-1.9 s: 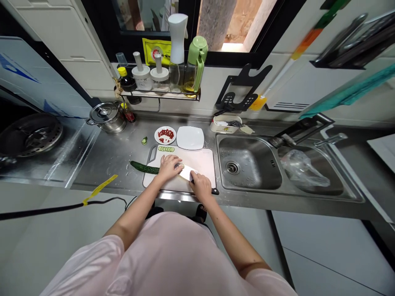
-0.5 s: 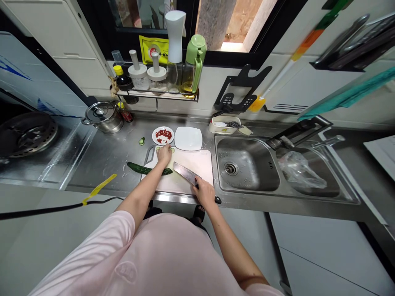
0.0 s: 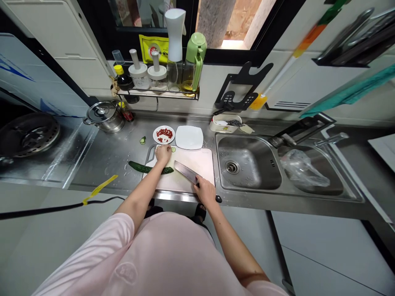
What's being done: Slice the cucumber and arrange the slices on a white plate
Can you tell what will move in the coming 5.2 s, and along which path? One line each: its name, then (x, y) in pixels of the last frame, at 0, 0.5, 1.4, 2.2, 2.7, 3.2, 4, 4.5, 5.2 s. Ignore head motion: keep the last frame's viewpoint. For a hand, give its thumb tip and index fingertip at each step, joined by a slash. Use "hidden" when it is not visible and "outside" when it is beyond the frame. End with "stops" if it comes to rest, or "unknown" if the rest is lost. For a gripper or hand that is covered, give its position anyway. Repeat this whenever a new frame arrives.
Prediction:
kitchen knife with black handle: (190, 176) (189, 171) (179, 179) (177, 178) (175, 176) (172, 174) (172, 174) (170, 172) (170, 171)
left hand: (170, 149)/(171, 149) (168, 166)/(168, 165) (168, 173)/(169, 172) stops
right hand: (196, 185)/(197, 177) (194, 179)/(194, 175) (184, 185)/(184, 185) (185, 188)/(184, 187) (184, 187)/(183, 186) (181, 183)/(179, 183) (182, 184)/(180, 184) (179, 180)/(177, 181) (178, 179)/(176, 180)

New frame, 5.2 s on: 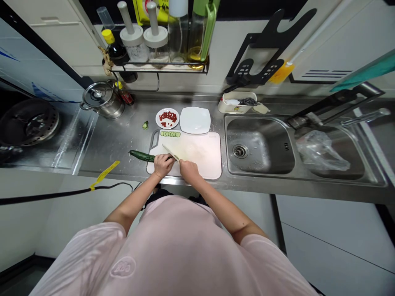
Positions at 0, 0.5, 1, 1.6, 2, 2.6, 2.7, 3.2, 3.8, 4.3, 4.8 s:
kitchen knife with black handle: (175, 157) (176, 158) (178, 159) (177, 159) (176, 158) (178, 160) (177, 159) (178, 159) (181, 160) (188, 160) (188, 161)
left hand: (174, 161)/(174, 160) (174, 161)/(175, 160) (174, 161)/(175, 160) (174, 161)/(174, 160) (174, 161)/(174, 160) (174, 161)/(174, 160) (174, 161)/(174, 160) (174, 161)/(175, 159) (174, 160)/(174, 158) (174, 158)/(174, 156) (174, 152)/(173, 149)
right hand: (184, 165)/(182, 166) (186, 166)/(183, 167) (187, 168)/(185, 168) (186, 167)/(184, 167) (185, 165)/(183, 166) (187, 167)/(185, 168) (186, 166)/(184, 167) (187, 167)/(184, 167) (189, 168)/(188, 169) (195, 168)/(195, 166) (194, 169)/(195, 162)

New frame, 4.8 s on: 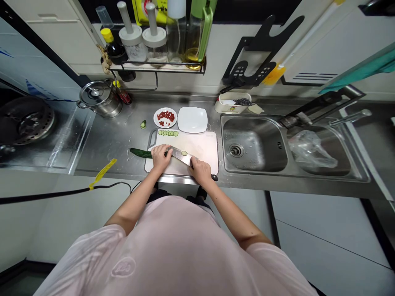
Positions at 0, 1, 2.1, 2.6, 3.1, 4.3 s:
long green cucumber: (150, 155) (152, 155) (152, 155) (152, 155) (153, 156) (136, 153)
kitchen knife with black handle: (186, 160) (192, 160) (198, 159) (198, 158) stops
round cucumber slice: (184, 153) (179, 143) (180, 134) stops
left hand: (172, 150)/(171, 147) (178, 143)/(178, 142) (178, 133)/(178, 133) (180, 145)/(180, 142) (160, 161)/(162, 149) (143, 152)/(139, 146)
right hand: (191, 167)/(192, 160) (197, 169)/(200, 163) (202, 165)/(202, 161) stops

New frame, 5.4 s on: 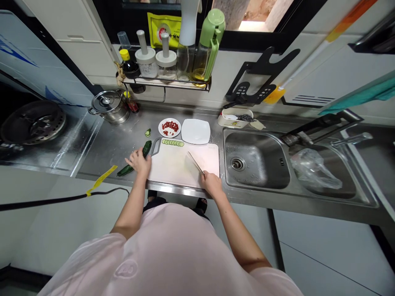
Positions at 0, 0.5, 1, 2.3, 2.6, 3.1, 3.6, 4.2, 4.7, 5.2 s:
kitchen knife with black handle: (199, 166) (200, 165) (199, 165) (192, 167) (186, 170) (185, 169) (184, 168) (183, 167) (182, 166) (185, 169)
round cucumber slice: (181, 144) (181, 144) (182, 144) (172, 156) stops
left hand: (150, 156)/(144, 149) (178, 151)/(177, 146) (182, 145)/(182, 142) (169, 154)/(167, 152) stops
right hand: (202, 174)/(204, 176) (203, 173)/(204, 176) (203, 173)/(204, 176) (197, 175)/(199, 175) (191, 175)/(193, 176) (191, 176)/(191, 176) (192, 176)/(191, 175) (190, 173)/(188, 173) (190, 174)/(188, 173) (193, 176)/(191, 176)

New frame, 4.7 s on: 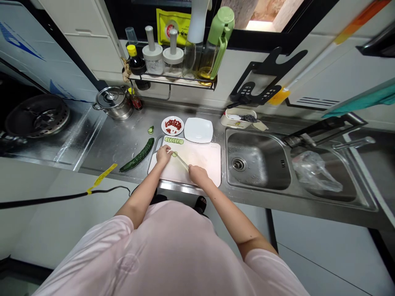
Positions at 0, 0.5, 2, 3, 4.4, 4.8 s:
kitchen knife with black handle: (185, 164) (187, 166) (184, 164) (192, 165) (201, 162) (200, 162)
round cucumber slice: (174, 154) (174, 154) (174, 154) (175, 153) (167, 145) hidden
left hand: (172, 152)/(170, 150) (172, 152)/(170, 150) (172, 152)/(170, 150) (173, 154)/(173, 150) (164, 145)/(165, 143) (178, 144)/(179, 140)
right hand: (193, 172)/(190, 171) (195, 174)/(193, 174) (192, 172)/(189, 171) (196, 174)/(197, 175) (205, 173)/(205, 173) (204, 173)/(204, 172)

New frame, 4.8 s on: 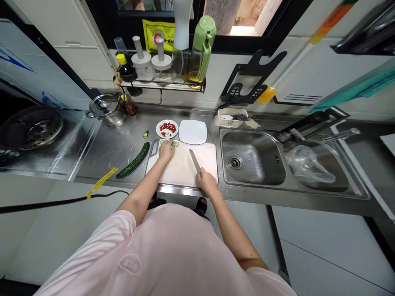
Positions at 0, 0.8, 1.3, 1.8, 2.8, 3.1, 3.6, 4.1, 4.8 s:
kitchen knife with black handle: (196, 163) (197, 163) (194, 164) (187, 169) (184, 168) stops
round cucumber slice: (177, 144) (177, 148) (175, 157) stops
left hand: (174, 147)/(174, 143) (176, 148)/(176, 147) (173, 157)/(172, 157) (171, 156)/(169, 154) stops
right hand: (200, 174)/(201, 173) (201, 174)/(201, 173) (200, 174)/(200, 173) (192, 176)/(193, 177) (192, 177)/(189, 175) stops

